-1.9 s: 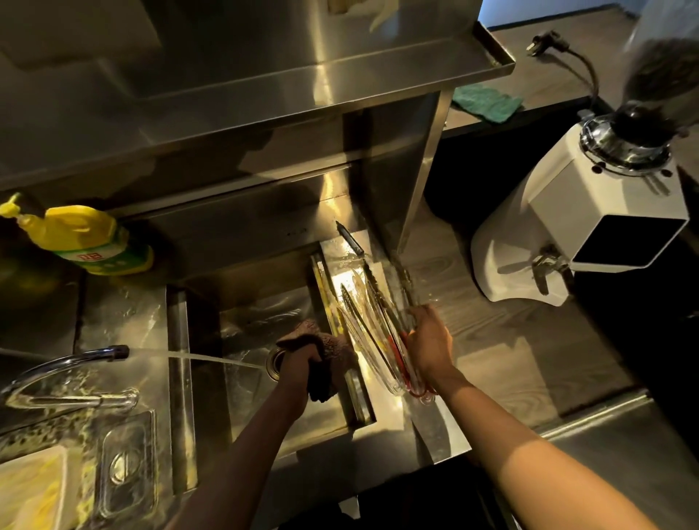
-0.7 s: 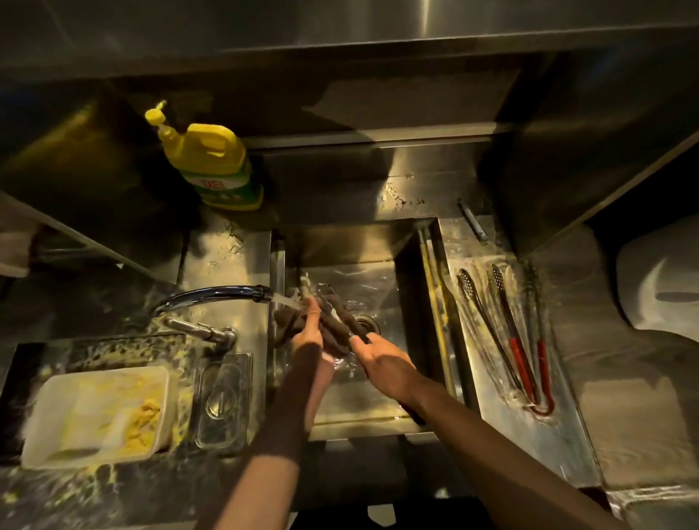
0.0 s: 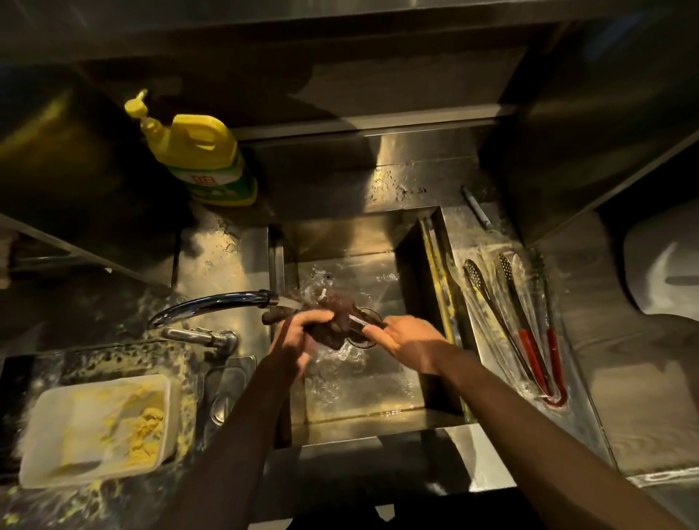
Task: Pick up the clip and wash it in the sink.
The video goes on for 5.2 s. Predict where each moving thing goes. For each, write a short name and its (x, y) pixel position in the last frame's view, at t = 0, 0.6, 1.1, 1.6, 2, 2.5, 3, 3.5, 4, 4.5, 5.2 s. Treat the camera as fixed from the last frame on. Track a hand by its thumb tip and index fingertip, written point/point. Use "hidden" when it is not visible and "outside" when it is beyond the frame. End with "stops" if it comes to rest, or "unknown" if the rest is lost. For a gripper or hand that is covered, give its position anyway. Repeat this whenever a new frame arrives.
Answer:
dark brown cloth: (328, 317) (319, 326) (312, 330) (349, 313) (353, 299) (338, 304) (322, 318) (334, 332) (323, 318) (329, 340) (350, 334)
red-handled tongs: (377, 328) (372, 334) (373, 333) (353, 349) (370, 329) (387, 336) (407, 323) (380, 339) (384, 341) (399, 334) (444, 315)
left hand: (332, 315)/(337, 314) (326, 300)/(324, 308) (306, 318)/(312, 320) (345, 312)/(350, 303) (345, 292)/(350, 294) (328, 314)/(335, 313) (306, 318)/(310, 316) (324, 304)/(335, 305) (333, 298)/(340, 305) (326, 299)/(324, 311) (352, 316)/(337, 325)
right hand: (364, 329)/(384, 343) (354, 340)/(379, 353) (374, 337)/(390, 353) (339, 333)/(344, 355) (358, 328)/(383, 349) (388, 337)/(418, 357) (404, 321)/(419, 350) (368, 340)/(397, 366) (367, 342)/(395, 369) (392, 342)/(429, 349) (435, 323)/(463, 350)

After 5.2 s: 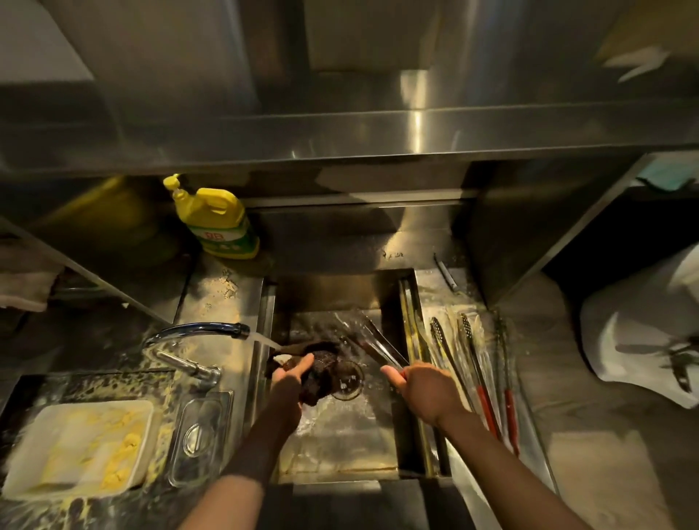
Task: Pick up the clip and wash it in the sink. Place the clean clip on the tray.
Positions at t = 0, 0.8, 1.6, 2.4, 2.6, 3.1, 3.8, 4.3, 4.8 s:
dark brown cloth: (315, 374) (348, 378) (565, 425) outside hidden hidden hidden outside (546, 455)
red-handled tongs: (393, 361) (427, 368) outside hidden hidden hidden hidden hidden hidden
left hand: (316, 357)/(306, 366) (346, 356)/(351, 352) (578, 426)/(576, 399) outside unknown
right hand: (385, 367)/(408, 394) (416, 367)/(426, 387) (698, 514)/outside unknown

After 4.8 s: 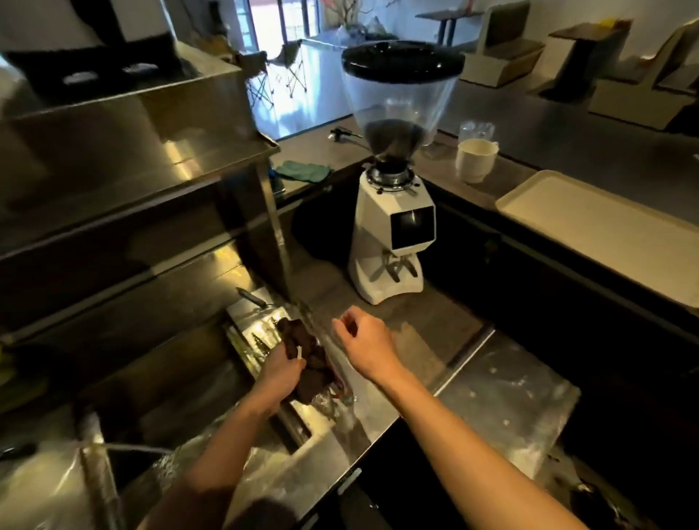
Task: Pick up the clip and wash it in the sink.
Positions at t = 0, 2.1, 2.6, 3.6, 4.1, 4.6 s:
dark brown cloth: (307, 361) (109, 442) (102, 459) (107, 461) (114, 464) (126, 441)
perforated steel tongs: (268, 348) (187, 419) (159, 451) (154, 442) (156, 444) (136, 457)
left hand: (299, 366)/(311, 353) (124, 437)/(139, 431) (110, 434)/(123, 438) (96, 425)/(104, 436) (79, 458)/(96, 449) (120, 454)/(125, 442)
right hand: (334, 319)/(343, 330) (188, 415)/(213, 431) (157, 460)/(175, 475) (149, 449)/(179, 450) (158, 445)/(191, 456) (132, 459)/(152, 480)

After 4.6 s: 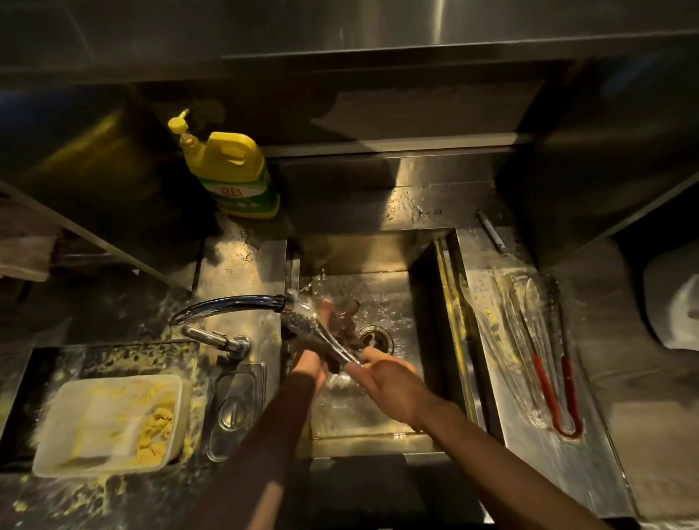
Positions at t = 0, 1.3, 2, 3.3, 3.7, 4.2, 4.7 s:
dark brown cloth: (333, 325) (319, 333) (344, 351) (458, 336) outside outside outside
perforated steel tongs: (344, 354) (392, 350) (427, 332) (658, 363) outside hidden hidden
left hand: (323, 331)/(334, 326) (303, 310)/(330, 313) (341, 325)/(332, 334) (489, 328)/(475, 306) outside outside unknown
right hand: (349, 363)/(354, 391) (400, 365)/(412, 396) (418, 348)/(436, 365) (579, 351)/(576, 360) outside outside unknown

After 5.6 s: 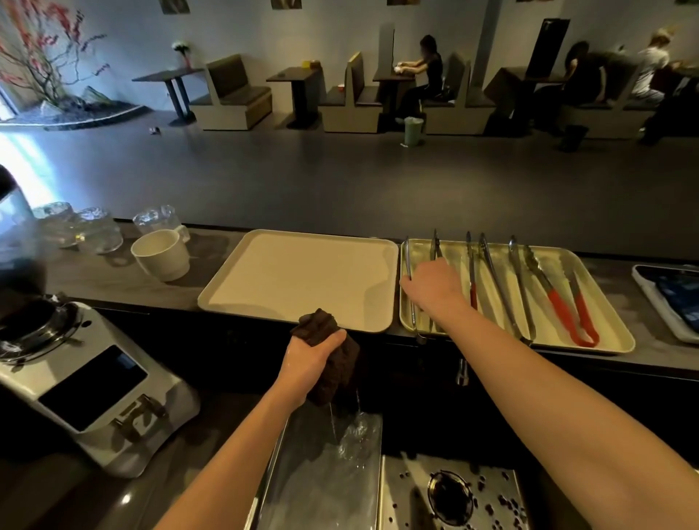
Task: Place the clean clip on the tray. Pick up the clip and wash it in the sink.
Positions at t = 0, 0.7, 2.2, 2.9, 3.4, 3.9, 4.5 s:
dark brown cloth: (331, 357) (236, 440) outside outside outside outside outside
perforated steel tongs: (423, 286) (410, 307) hidden hidden hidden hidden hidden
left hand: (345, 330)/(340, 328) (254, 404)/(239, 402) outside outside outside outside outside
right hand: (405, 272)/(422, 290) (272, 355)/(286, 368) outside outside outside outside outside

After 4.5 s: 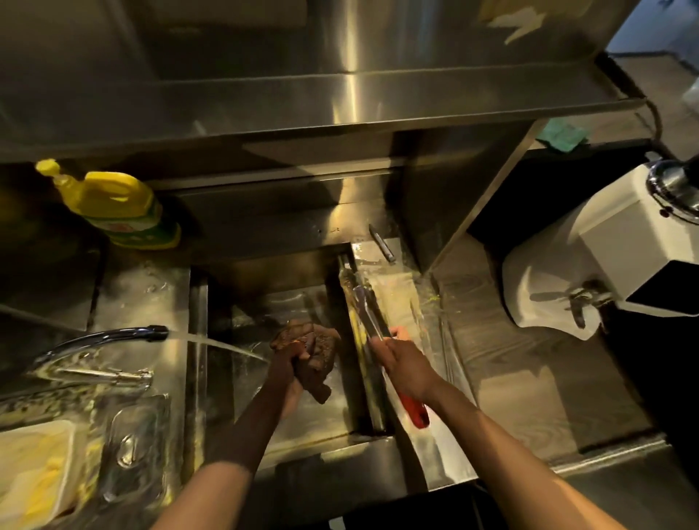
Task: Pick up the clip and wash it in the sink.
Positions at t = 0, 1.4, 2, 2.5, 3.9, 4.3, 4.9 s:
dark brown cloth: (311, 354) (209, 338) (230, 352) (232, 335) (209, 340) (211, 336) (236, 328)
red-handled tongs: (384, 344) (269, 359) (273, 361) (249, 367) (269, 366) (273, 360) (269, 368)
left hand: (305, 351)/(316, 341) (220, 320)/(222, 330) (205, 334)/(227, 331) (218, 355)/(227, 349) (233, 323)/(230, 331) (222, 314)/(223, 327) (226, 331)/(232, 334)
right hand: (374, 338)/(371, 363) (256, 367)/(288, 378) (265, 372)/(286, 395) (242, 370)/(263, 405) (260, 379)/(285, 383) (270, 370)/(300, 380) (252, 370)/(269, 387)

